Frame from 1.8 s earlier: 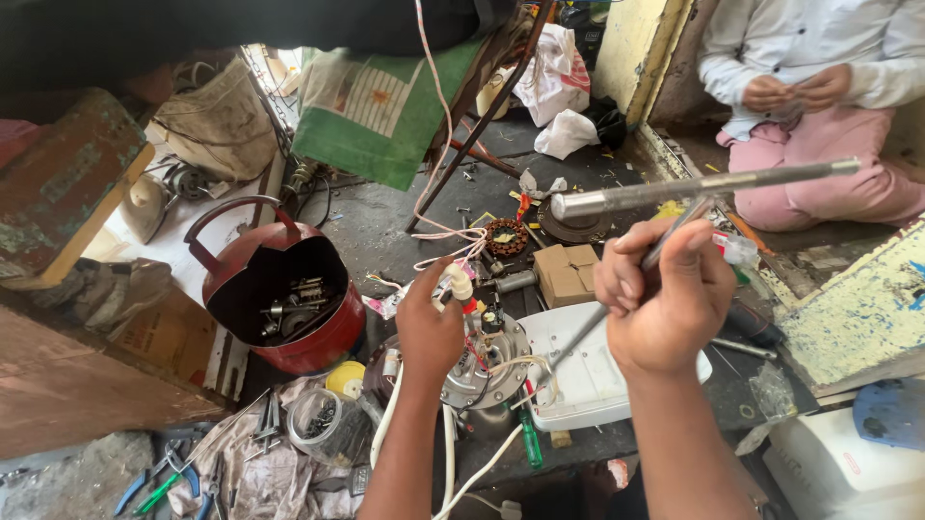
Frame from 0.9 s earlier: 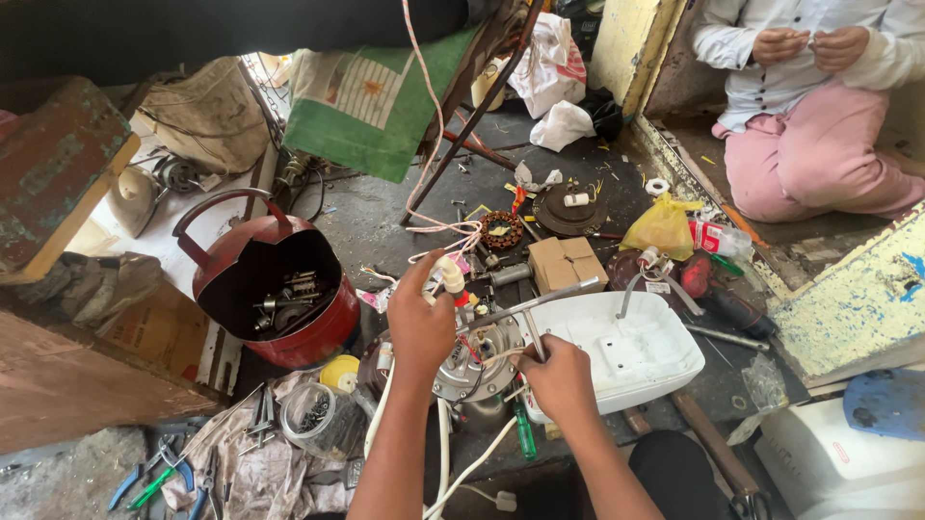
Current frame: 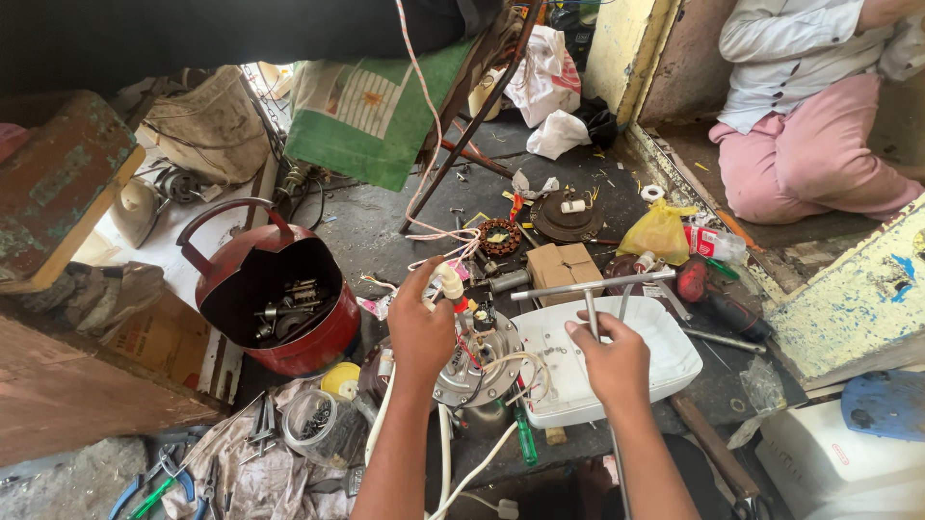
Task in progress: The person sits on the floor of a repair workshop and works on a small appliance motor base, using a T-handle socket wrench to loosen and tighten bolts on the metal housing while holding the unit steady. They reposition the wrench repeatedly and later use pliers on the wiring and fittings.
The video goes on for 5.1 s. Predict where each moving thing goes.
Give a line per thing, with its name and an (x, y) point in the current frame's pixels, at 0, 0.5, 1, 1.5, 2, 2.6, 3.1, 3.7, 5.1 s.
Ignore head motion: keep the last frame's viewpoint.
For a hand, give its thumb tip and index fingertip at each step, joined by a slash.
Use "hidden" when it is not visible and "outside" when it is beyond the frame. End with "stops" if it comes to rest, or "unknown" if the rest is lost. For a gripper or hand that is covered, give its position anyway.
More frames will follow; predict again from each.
steel T-handle socket wrench: (593, 315) (657, 228) (627, 202) (576, 212) (563, 143) (539, 149) (538, 184) (561, 152) (545, 150)
left hand: (439, 304)/(438, 259) (439, 305)/(438, 259) (440, 306)/(438, 258) (440, 305)/(438, 258) (440, 305)/(437, 258) (441, 304)/(439, 257) (444, 308)/(458, 260) stops
right hand: (571, 324)/(579, 317) (706, 205)/(675, 170) (683, 177)/(654, 139) (586, 150)/(606, 113) (543, 100)/(526, 111) (594, 101)/(524, 77) (633, 81)/(536, 152) (588, 122)/(559, 138) (556, 148)/(530, 155)

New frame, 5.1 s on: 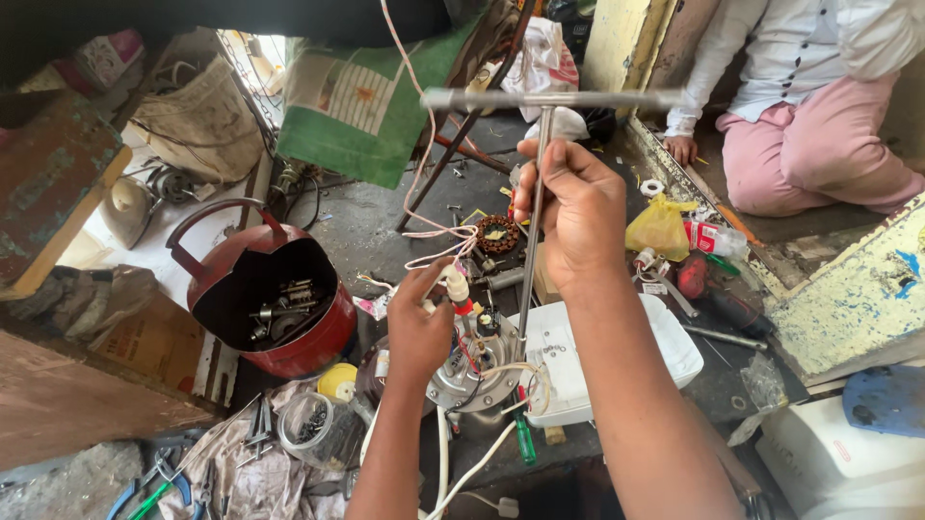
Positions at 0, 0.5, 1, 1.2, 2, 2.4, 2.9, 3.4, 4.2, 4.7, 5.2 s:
steel T-handle socket wrench: (543, 144) (563, 137) (581, 167) (581, 180) (563, 166) (526, 167) (539, 135) (543, 138) (553, 141) (519, 135) (535, 132)
right hand: (555, 142)/(529, 150) (573, 142)/(548, 150) (598, 149)/(555, 166) (605, 152)/(572, 175) (589, 145)/(563, 144) (537, 106)/(526, 97) (574, 71)/(521, 94) (578, 65)/(520, 111) (641, 92)/(570, 112) (553, 64)/(520, 116) (466, 139)/(541, 65)

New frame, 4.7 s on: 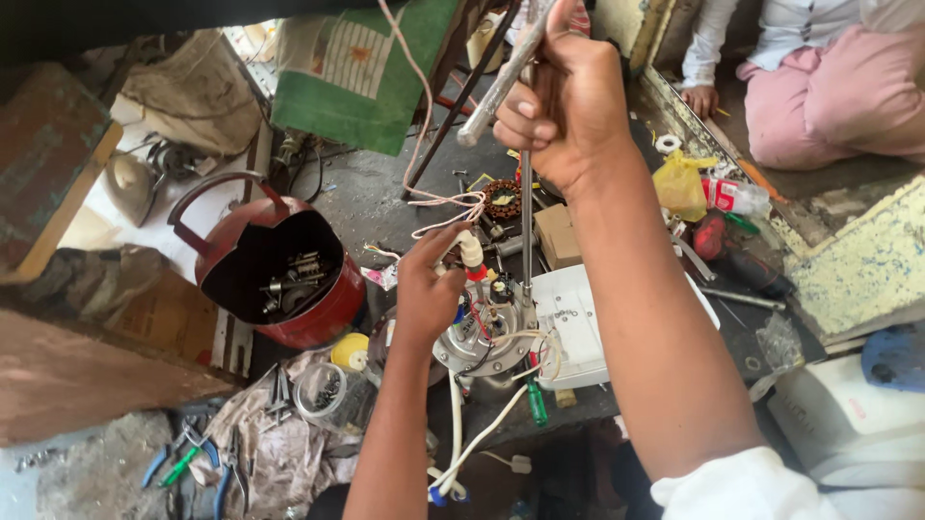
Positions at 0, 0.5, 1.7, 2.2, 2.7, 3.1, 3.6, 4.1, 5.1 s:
steel T-handle socket wrench: (526, 84) (543, 78) (537, 91) (544, 99) (561, 86) (548, 98) (550, 102) (557, 94) (547, 83)
right hand: outside/(527, 61) (467, 90)/outside outside/(538, 49) outside/(556, 66) (583, 41)/(561, 37) (547, 8)/(526, 56) (529, 41)/(531, 86) (548, 106)/(547, 97) (553, 90)/(546, 93)

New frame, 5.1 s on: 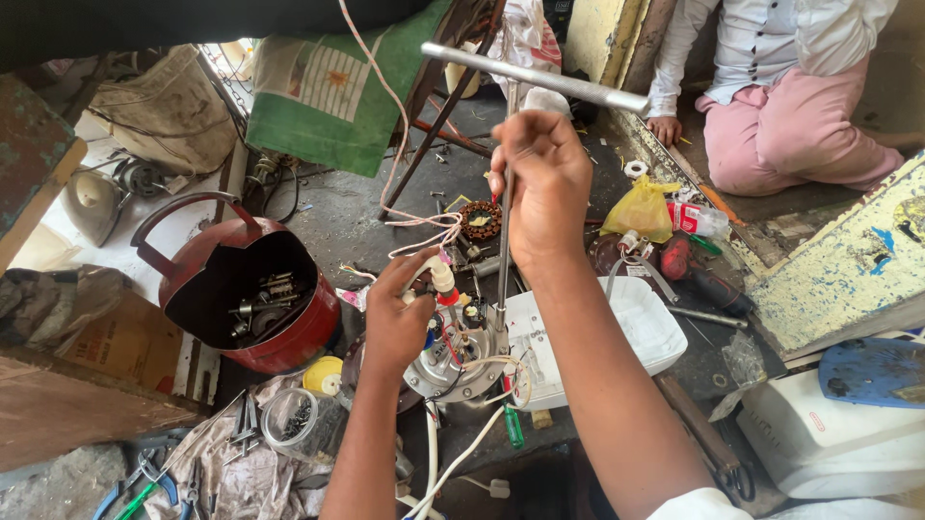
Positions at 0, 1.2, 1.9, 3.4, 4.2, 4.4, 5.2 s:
steel T-handle socket wrench: (512, 116) (498, 119) (493, 124) (504, 118) (532, 122) (536, 122) (528, 129)
left hand: (425, 305)/(436, 250) (426, 304)/(437, 249) (426, 306)/(436, 252) (427, 304)/(438, 248) (429, 302)/(437, 249) (432, 285)/(422, 241) (503, 378)/(501, 340)
right hand: (517, 122)/(512, 124) (504, 130)/(486, 137) (505, 134)/(492, 136) (518, 130)/(509, 134) (545, 118)/(521, 129) (545, 130)/(542, 139) (537, 125)/(527, 132)

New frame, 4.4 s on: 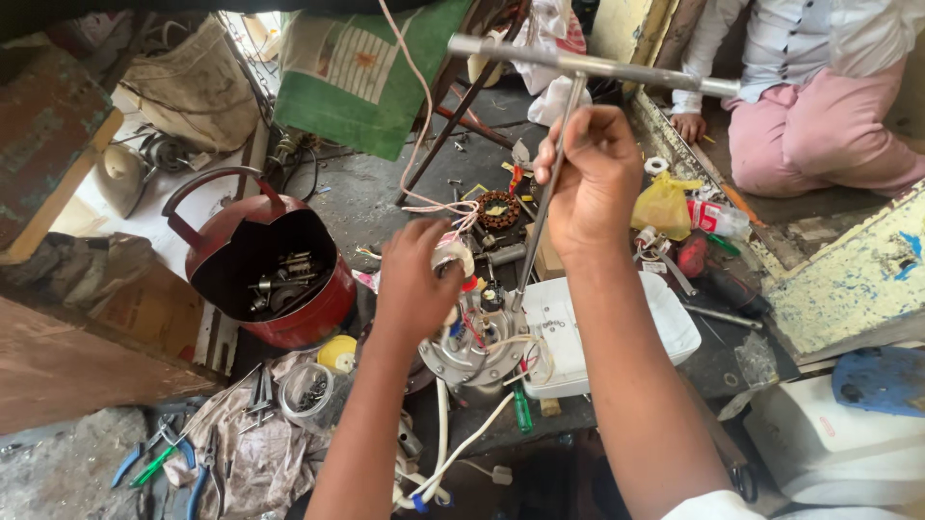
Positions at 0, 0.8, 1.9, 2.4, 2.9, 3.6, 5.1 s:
steel T-handle socket wrench: (572, 105) (565, 112) (555, 122) (602, 99) (613, 134) (601, 129) (569, 117)
left hand: (455, 267)/(447, 223) (518, 364)/(518, 326) (530, 349)/(508, 352) (525, 353)/(504, 351) (526, 356)/(502, 355) (554, 406)/(551, 394) (500, 333)/(527, 310)
right hand: (582, 113)/(577, 123) (575, 108)/(563, 115) (568, 104)/(555, 106) (626, 49)/(603, 68) (632, 102)/(614, 105) (619, 105)/(607, 112) (615, 85)/(567, 84)

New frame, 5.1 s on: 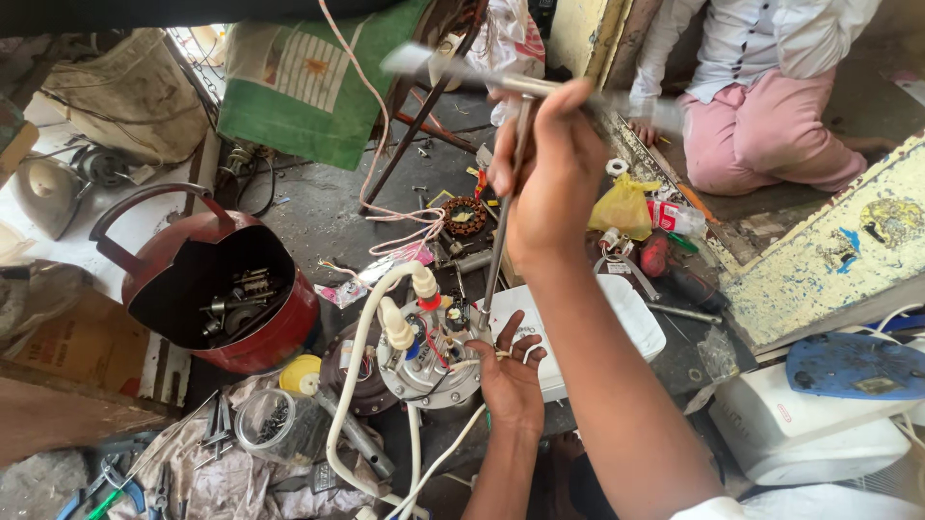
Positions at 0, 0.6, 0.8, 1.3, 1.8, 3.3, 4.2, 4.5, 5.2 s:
steel T-handle socket wrench: (522, 127) (506, 119) (503, 108) (514, 112) (513, 114) (705, 415) (703, 409) (675, 392) (488, 233)
round metal appliance unit with white hoses: (431, 358) (431, 358) (430, 359) (432, 350) (429, 357) (442, 345) (450, 342) (441, 332) (435, 334)
left hand: (468, 344)/(495, 317) (468, 345)/(491, 319) (467, 347)/(490, 319) (469, 349)/(491, 335) (466, 353)/(494, 325) (426, 346)/(415, 263) (479, 291)/(414, 285) (490, 422)/(484, 414) (441, 377)/(430, 367)
right hand: (565, 94)/(518, 92) (505, 122)/(492, 114) (509, 116)/(493, 120) (514, 123)/(511, 126) (523, 109)/(499, 128) (733, 415)/(699, 408) (738, 408)/(705, 383) (755, 371)/(701, 326) (554, 175)/(477, 139)

